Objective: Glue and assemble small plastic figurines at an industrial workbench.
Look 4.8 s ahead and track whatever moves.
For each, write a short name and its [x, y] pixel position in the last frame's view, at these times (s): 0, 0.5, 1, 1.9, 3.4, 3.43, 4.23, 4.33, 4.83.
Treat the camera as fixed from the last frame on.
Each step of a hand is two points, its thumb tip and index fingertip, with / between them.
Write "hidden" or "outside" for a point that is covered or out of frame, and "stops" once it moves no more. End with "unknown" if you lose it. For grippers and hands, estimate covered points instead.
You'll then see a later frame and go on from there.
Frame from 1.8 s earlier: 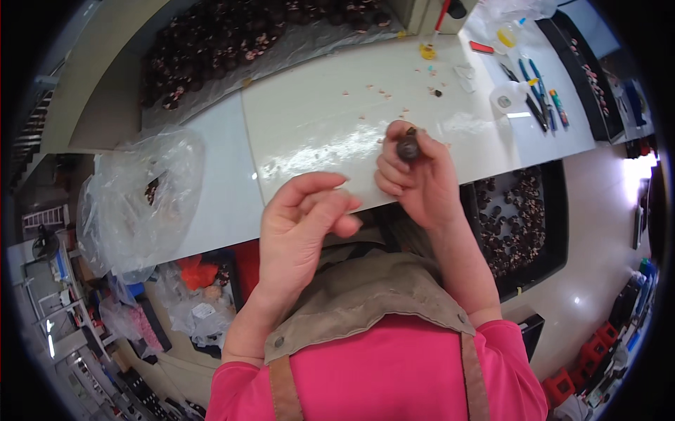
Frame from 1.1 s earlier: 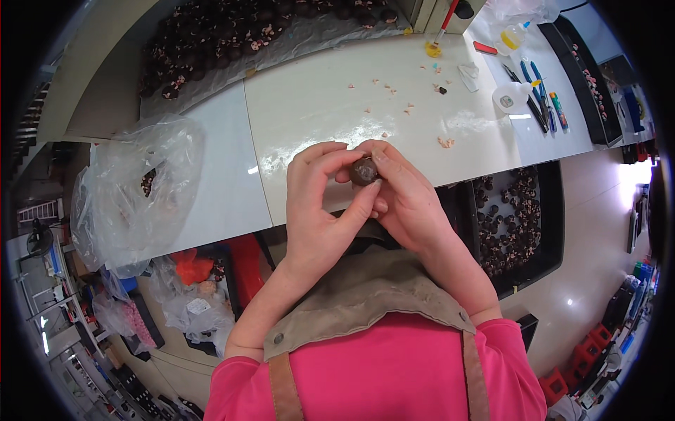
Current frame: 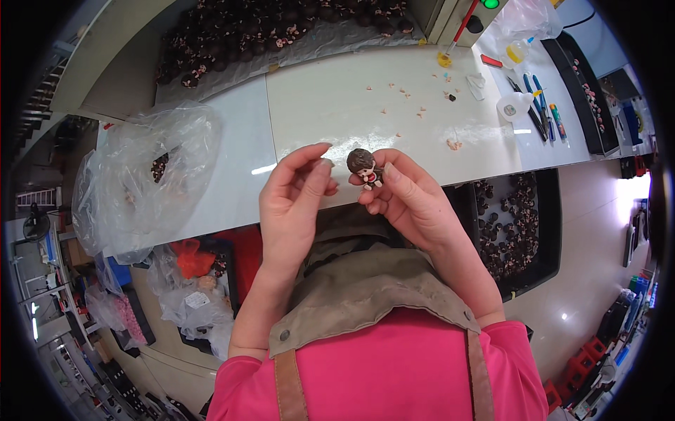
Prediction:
left hand: [325, 169]/[325, 149] [301, 167]/[321, 165] [297, 161]/[317, 148] [313, 171]/[325, 171] [338, 172]/[340, 165] [338, 170]/[340, 164] [302, 165]/[305, 158] [309, 168]/[314, 159] [318, 163]/[317, 157]
right hand: [393, 164]/[371, 160] [394, 158]/[373, 161] [383, 173]/[380, 159] [369, 187]/[393, 160] unknown

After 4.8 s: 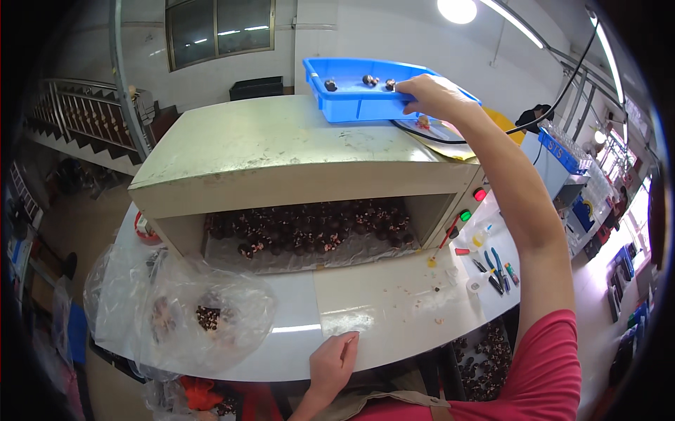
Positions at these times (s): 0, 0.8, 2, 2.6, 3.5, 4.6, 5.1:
blue plastic tray: [380, 91] [357, 79] [398, 96] [396, 105] hidden hidden hidden
small brown monkey figurine: hidden hidden hidden hidden [374, 226] [398, 329] [403, 341]
left hand: [355, 341]/[354, 337] [357, 341]/[356, 337] [353, 343]/[352, 339] [348, 343]/[347, 340] [277, 419]/[283, 396] [339, 379]/[339, 368] [368, 352]/[359, 331]
right hand: [408, 111]/[402, 99] [404, 121]/[406, 109] [413, 105]/[412, 85] [406, 98]/[412, 88] [378, 234]/[376, 226] [403, 329]/[394, 318] [404, 345]/[403, 329]

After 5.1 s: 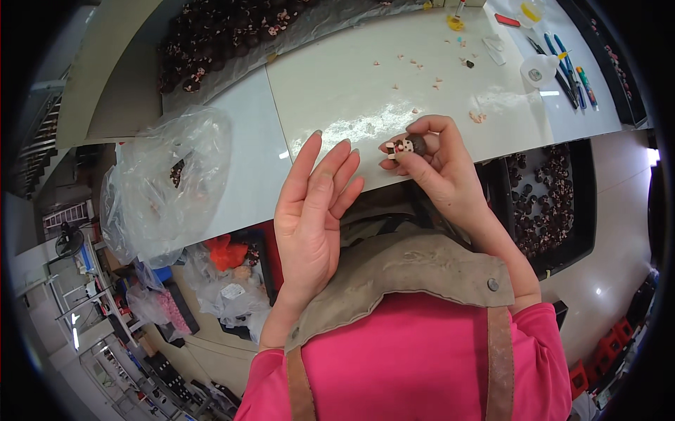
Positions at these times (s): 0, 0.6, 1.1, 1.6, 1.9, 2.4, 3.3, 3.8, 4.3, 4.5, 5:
small brown monkey figurine: [405, 147] [391, 180] [386, 184] [390, 194] [390, 192] [378, 184] [369, 201] [374, 203] stops
white glue bottle with yellow needle tip: [539, 71] [539, 71] [539, 71] [539, 71] [539, 71] [539, 71] [554, 182] [477, 209] [468, 205] stops
left hand: [322, 174]/[314, 137] [371, 188]/[365, 160] [373, 189]/[375, 156] [362, 184]/[377, 170] [363, 178]/[378, 163] [352, 177]/[376, 157] [344, 200]/[369, 175] [347, 203]/[370, 182] [350, 204]/[374, 186] stops
right hand: [405, 155]/[403, 124] [398, 192]/[390, 156] [394, 214]/[393, 162] [388, 225]/[387, 168] [391, 225]/[387, 167] [568, 134]/[559, 138] [533, 212]/[554, 151] [462, 249]/[496, 192] [452, 242]/[488, 189] [451, 242]/[486, 193] [451, 239]/[485, 197]

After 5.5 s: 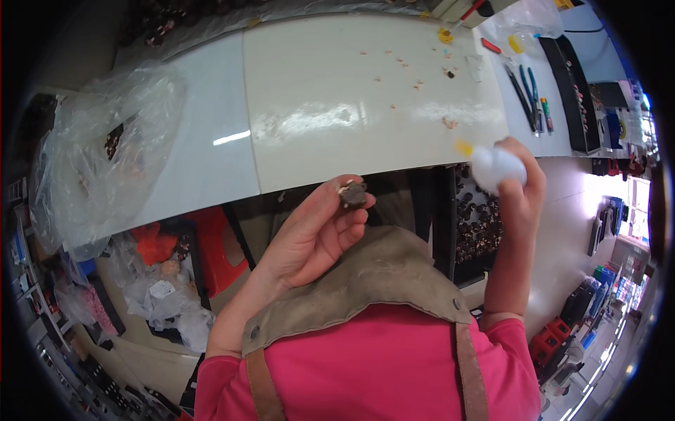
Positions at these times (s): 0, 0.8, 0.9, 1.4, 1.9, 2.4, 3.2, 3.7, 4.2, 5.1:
small brown monkey figurine: [353, 196] [344, 179] [350, 180] [350, 185] [360, 184] [362, 183] [366, 180] [367, 181] [374, 186] [365, 157]
white glue bottle with yellow needle tip: [498, 168] [503, 83] stops
tiny pink figurine part: hidden hidden hidden hidden hidden hidden [411, 144] [396, 179] [386, 182] [380, 158]
left hand: [325, 190]/[355, 178] [322, 175]/[349, 163] [326, 177]/[351, 163] [328, 178]/[354, 164] [342, 177]/[362, 163] [339, 175]/[366, 164] [344, 172]/[367, 162] [342, 173]/[368, 162] [348, 178]/[365, 162] [342, 148]/[354, 132]
right hand: [485, 177]/[487, 160] [466, 92]/[466, 81] [445, 85]/[443, 76] [459, 113]/[457, 106] [450, 117]/[454, 113] [447, 105]/[448, 96] [423, 149]/[422, 138] [405, 180]/[407, 171] [396, 188]/[396, 178] [391, 157]/[378, 150]

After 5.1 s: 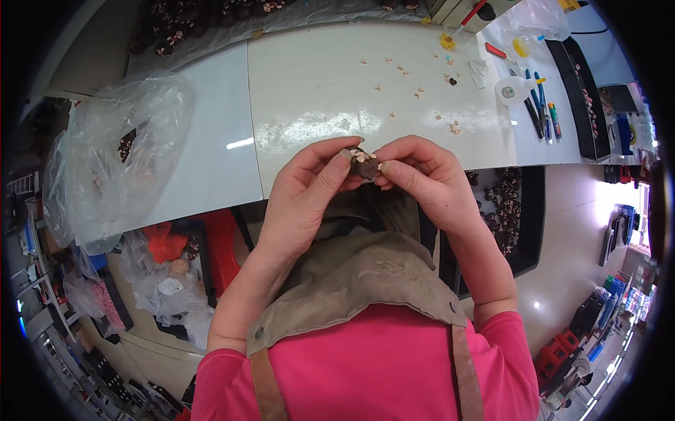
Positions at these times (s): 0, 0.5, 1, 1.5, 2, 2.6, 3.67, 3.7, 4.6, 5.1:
small brown monkey figurine: [364, 165] [355, 155] [378, 179] [387, 189] [387, 199] [385, 201] [382, 204] [383, 205] [364, 224] [371, 224]
white glue bottle with yellow needle tip: [512, 91] [512, 91] [512, 91] [512, 91] [512, 91] [512, 91] [512, 91] [512, 91] [534, 123] [465, 238]
left hand: [342, 155]/[355, 140] [337, 151]/[351, 131] [363, 182]/[373, 152] [371, 205]/[385, 160] [369, 209]/[383, 169] [370, 207]/[379, 179] [369, 216]/[384, 174] [372, 217]/[385, 173] [366, 251]/[366, 191] [373, 250]/[373, 194]
right hand: [389, 166]/[378, 158] [382, 171]/[375, 151] [373, 207]/[393, 169] [378, 213]/[396, 166] [377, 227]/[388, 176] [382, 231]/[379, 177] [363, 239]/[389, 181] [362, 243]/[388, 182] [520, 126]/[522, 113] [451, 276]/[471, 225]

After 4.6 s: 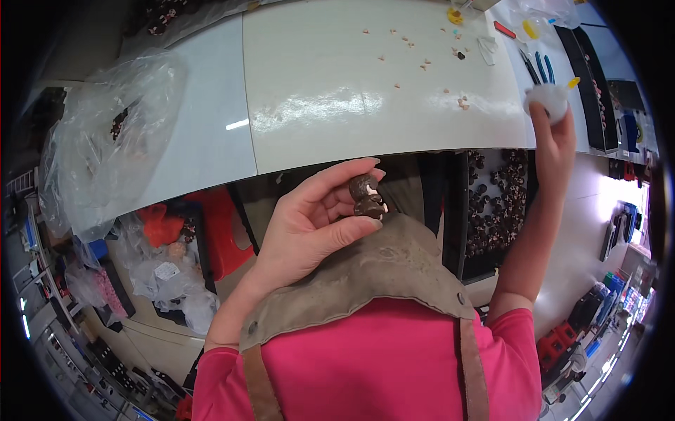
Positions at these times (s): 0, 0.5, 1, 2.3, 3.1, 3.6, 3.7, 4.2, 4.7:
small brown monkey figurine: [367, 198] [375, 198] [372, 200] [369, 143] [387, 137] stops
white glue bottle with yellow needle tip: [547, 102] [478, 215] [465, 214] [522, 81] [519, 72] stops
left hand: [370, 227]/[370, 161] [377, 227]/[377, 165] [376, 229]/[374, 166] [372, 168]/[367, 115] [384, 148]/[385, 105] [387, 147]/[389, 107] stops
right hand: [534, 103]/[535, 91] [461, 259]/[484, 204] [449, 248]/[473, 205] [509, 88]/[514, 76] [378, 158]/[413, 124] [382, 150]/[413, 126] stops

